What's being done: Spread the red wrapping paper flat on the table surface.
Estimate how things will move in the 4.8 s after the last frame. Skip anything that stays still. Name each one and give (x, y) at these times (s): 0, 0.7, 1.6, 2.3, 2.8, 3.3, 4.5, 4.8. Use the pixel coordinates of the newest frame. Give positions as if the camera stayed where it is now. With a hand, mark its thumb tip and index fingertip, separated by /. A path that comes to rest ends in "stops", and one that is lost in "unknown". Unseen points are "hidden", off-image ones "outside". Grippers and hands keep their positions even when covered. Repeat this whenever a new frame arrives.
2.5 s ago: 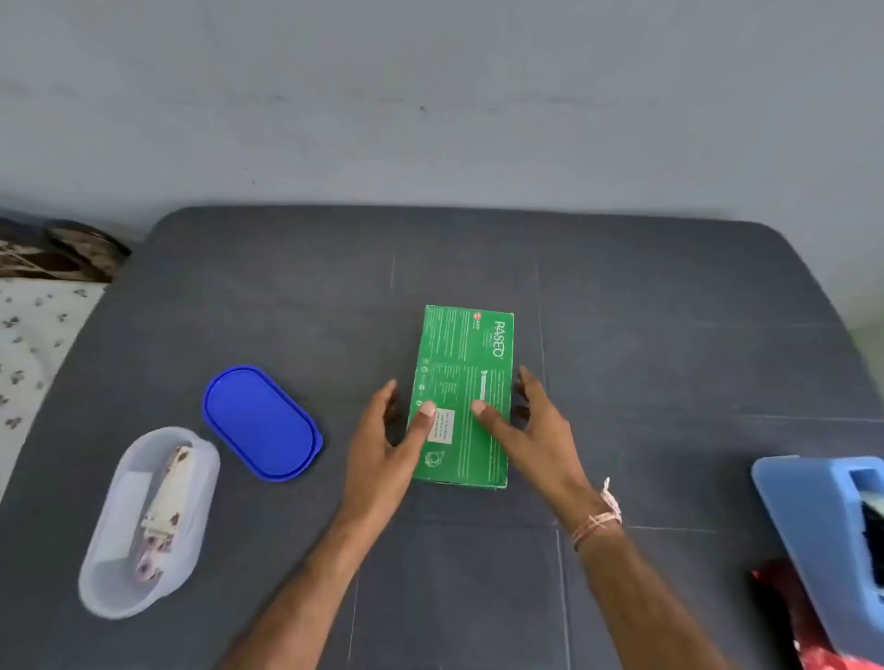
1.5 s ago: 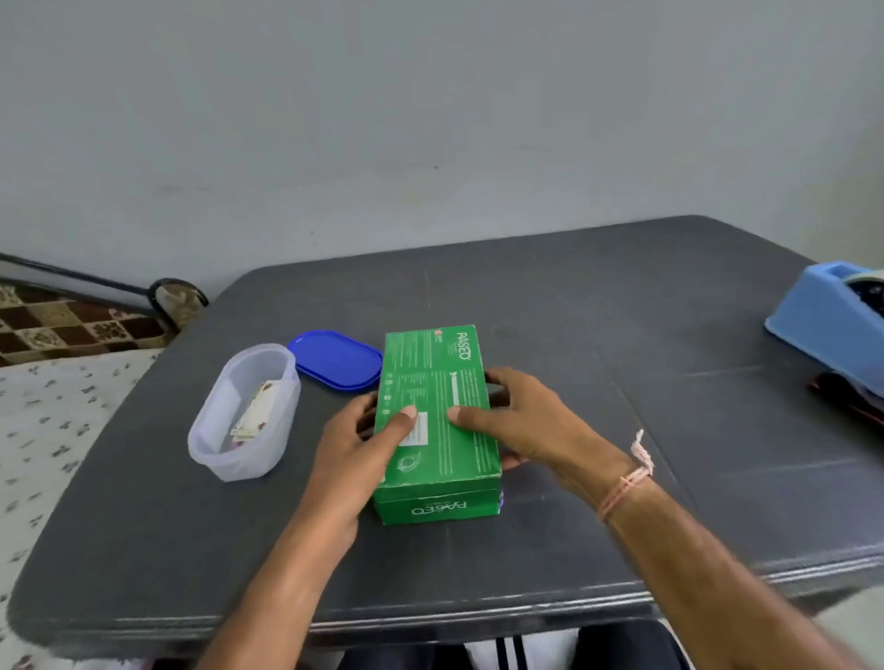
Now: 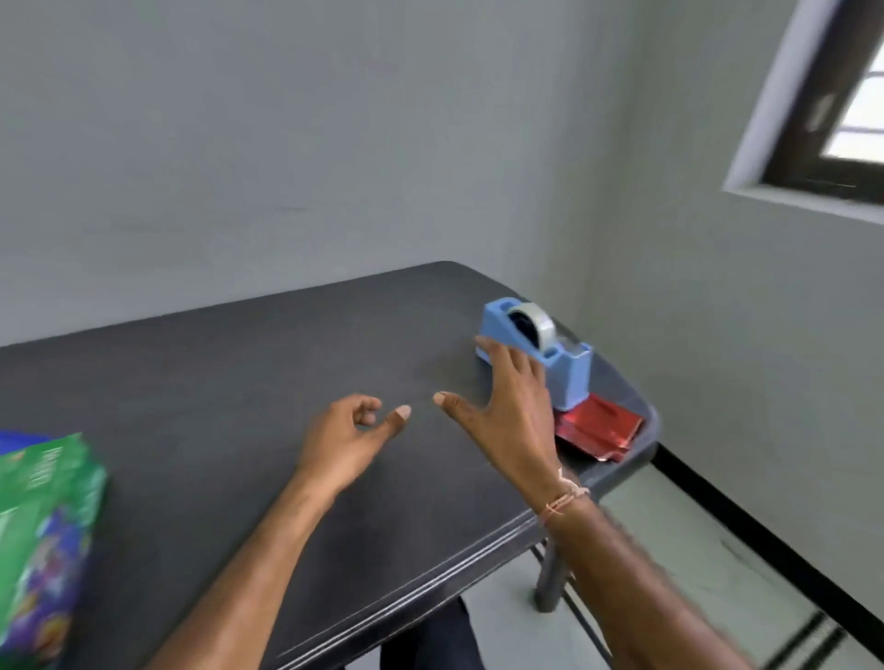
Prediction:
red and silver wrapping paper: (594, 426) (555, 430) (366, 444) (297, 491) (285, 463) (327, 467) (324, 415) (328, 413)
left hand: (407, 410)/(385, 410) (518, 386)/(500, 394) (315, 394)/(316, 390) (257, 407)/(256, 385) (244, 414)/(250, 412) (233, 400)/(239, 398) (280, 440)/(249, 382) (316, 423)/(301, 428)
right hand: (437, 394)/(480, 340) (547, 362)/(575, 351) (378, 377)/(398, 349) (284, 404)/(289, 401) (353, 333)/(322, 368) (357, 391)/(356, 383) (352, 442)/(345, 436) (344, 421)/(343, 430)

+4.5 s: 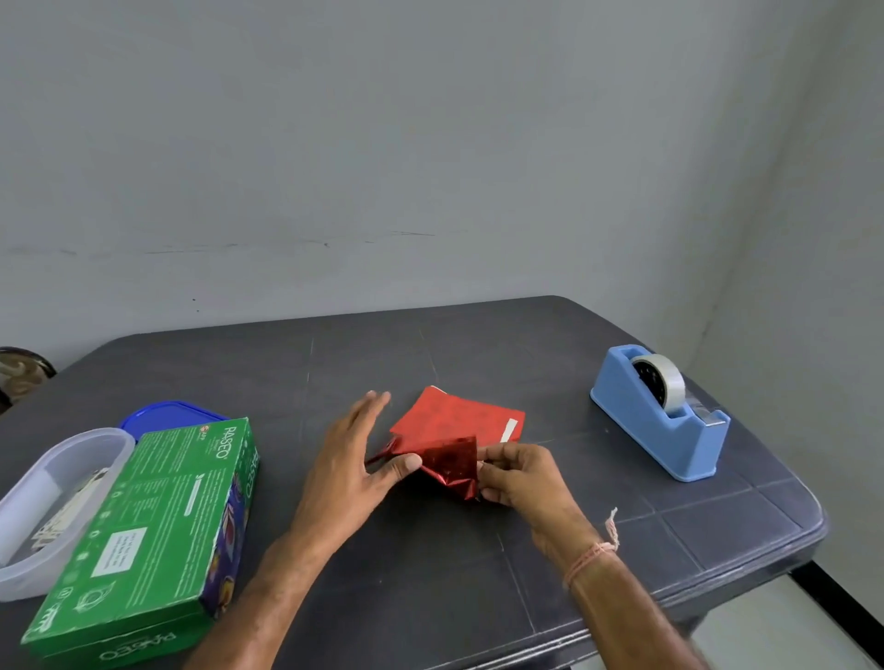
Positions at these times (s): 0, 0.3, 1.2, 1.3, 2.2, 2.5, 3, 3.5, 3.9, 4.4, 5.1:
red and silver wrapping paper: (453, 439) (456, 437) (460, 425) (474, 449) (422, 400) (433, 422) (447, 479) (421, 460) (454, 483) (450, 484) (477, 505)
left hand: (420, 458)/(391, 396) (451, 447)/(433, 449) (394, 419)/(395, 418) (420, 441)/(420, 441) (344, 368)/(345, 375) (336, 441)/(272, 371) (429, 502)/(423, 455) (413, 481)/(362, 433) (398, 501)/(370, 433) (412, 514)/(371, 437) (369, 606)/(361, 502)
right hand: (475, 471)/(469, 463) (473, 449)/(468, 457) (439, 365)/(440, 382) (417, 355)/(418, 377) (483, 357)/(486, 373) (532, 397)/(563, 383) (576, 425)/(613, 399) (601, 446)/(630, 424) (486, 392)/(490, 373) (474, 463)/(478, 424) (401, 493)/(415, 440)

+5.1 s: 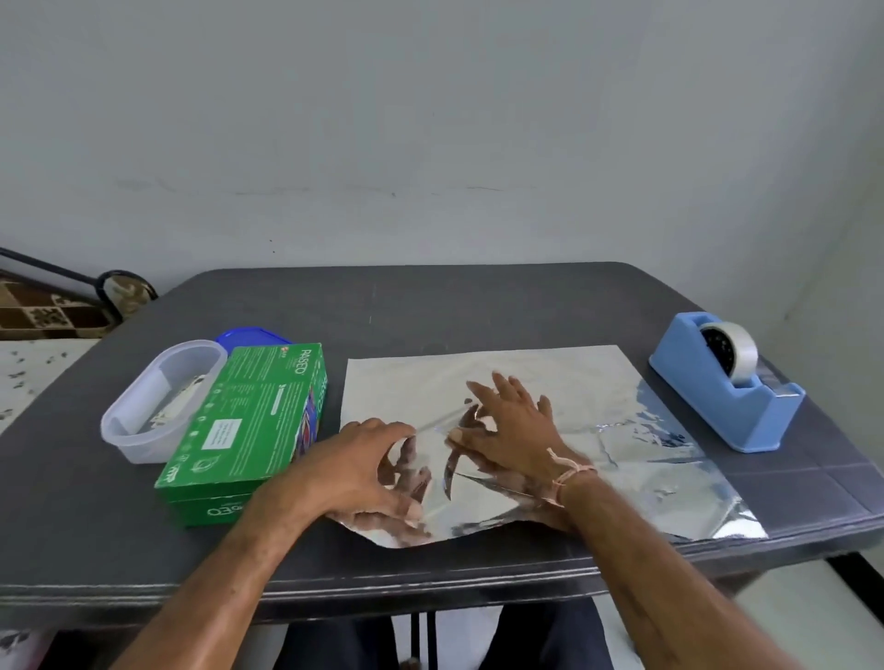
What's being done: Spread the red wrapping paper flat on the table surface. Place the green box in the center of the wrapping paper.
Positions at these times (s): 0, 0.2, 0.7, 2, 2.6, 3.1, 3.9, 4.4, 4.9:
green cardboard box: (249, 428) (249, 428) (249, 428) (473, 398) (518, 397) (510, 404) (465, 395) (485, 404) (495, 408)
red and silver wrapping paper: (525, 445) (529, 445) (527, 444) (535, 444) (526, 443) (509, 456) (460, 449) (448, 446) (448, 446)
left hand: (421, 512)/(417, 427) (429, 510)/(410, 417) (353, 423)/(306, 358) (420, 388)/(424, 377) (423, 436)/(412, 436) (434, 419)/(410, 389) (404, 401)/(384, 364) (443, 378)/(439, 365) (453, 386)/(451, 377)
right hand: (454, 426)/(469, 381) (452, 430)/(466, 381) (410, 448)/(416, 409) (488, 381)/(496, 380) (538, 374)/(533, 378) (531, 379)/(528, 382) (496, 385)/(502, 373) (515, 381)/(515, 393) (521, 377)/(529, 394)

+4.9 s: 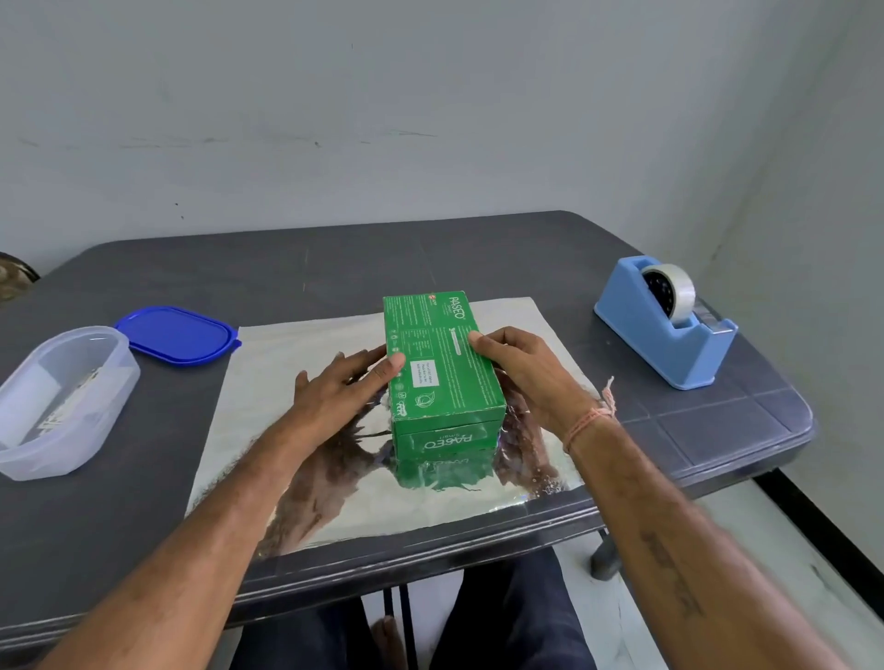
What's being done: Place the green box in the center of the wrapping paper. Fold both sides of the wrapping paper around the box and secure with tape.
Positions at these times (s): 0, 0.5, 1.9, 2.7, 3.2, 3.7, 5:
left hand: (395, 354)/(394, 343) (410, 355)/(394, 319) (407, 358)/(383, 305) (406, 353)/(379, 304) (412, 366)/(391, 309) (453, 263)/(436, 301) (432, 278)/(440, 292)
right hand: (468, 337)/(477, 354) (471, 337)/(474, 355) (514, 316)/(517, 288) (485, 274)/(476, 261) (468, 251)/(463, 242) (475, 311)/(469, 289) (493, 390)/(508, 380)

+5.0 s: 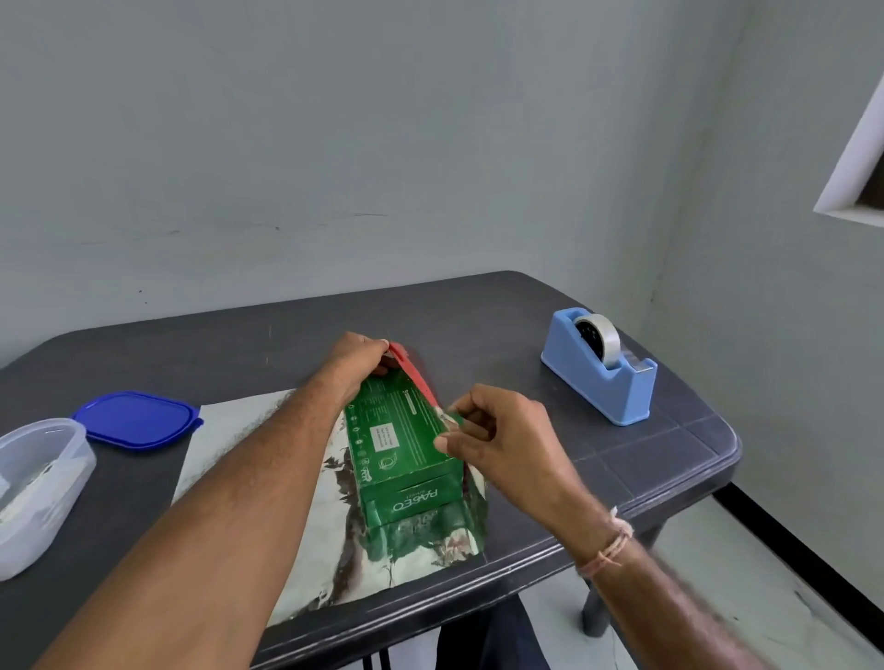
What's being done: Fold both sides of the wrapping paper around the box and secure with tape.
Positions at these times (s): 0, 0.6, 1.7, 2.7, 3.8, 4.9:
red and silver wrapping paper: (345, 483) (333, 483) (329, 487) stops
left hand: (386, 343)/(394, 355) (379, 349)/(377, 347) (376, 348)/(361, 339) (386, 353)/(367, 332) (406, 387)/(352, 345) (400, 388)/(370, 355)
right hand: (440, 443)/(452, 432) (419, 495)/(407, 466) (424, 440)/(419, 393) (387, 519)/(389, 433) (403, 455)/(426, 387) (416, 444)/(411, 408)

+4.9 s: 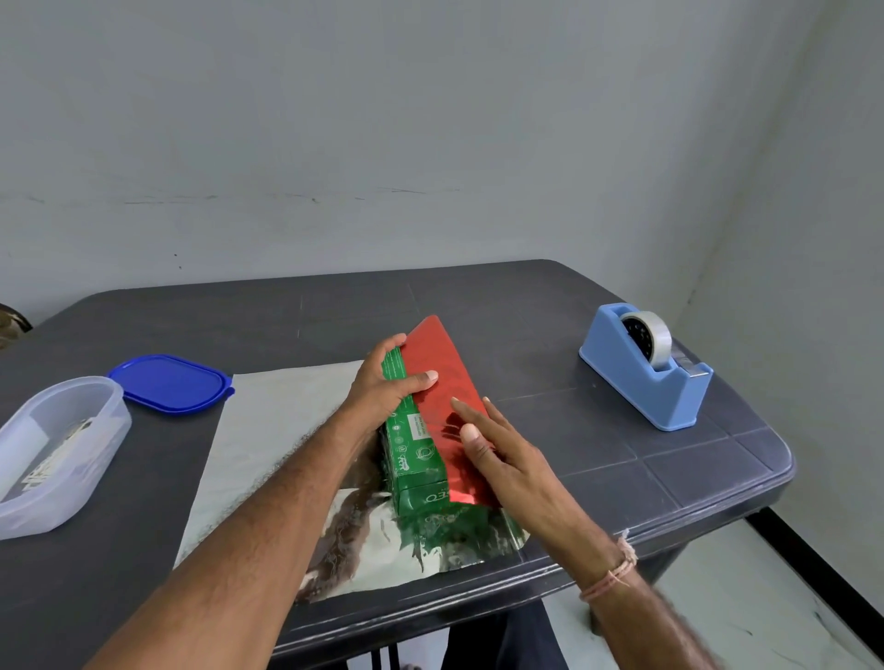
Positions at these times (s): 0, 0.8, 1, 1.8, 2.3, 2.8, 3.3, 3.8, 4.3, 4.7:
blue tape dispenser: (645, 366) (645, 366) (645, 366) (641, 361) (552, 360) (543, 361) (540, 360) (525, 361) stops
left hand: (437, 373)/(407, 337) (457, 418)/(426, 355) (454, 432)/(427, 356) stops
right hand: (460, 434)/(453, 395) (454, 452)/(464, 397) (456, 449)/(468, 396) (639, 388)/(700, 376) (544, 389)/(581, 373) (557, 355)/(566, 364) (562, 354)/(567, 363) (554, 362)/(557, 366) (543, 359)/(548, 360) (537, 361)/(541, 365)

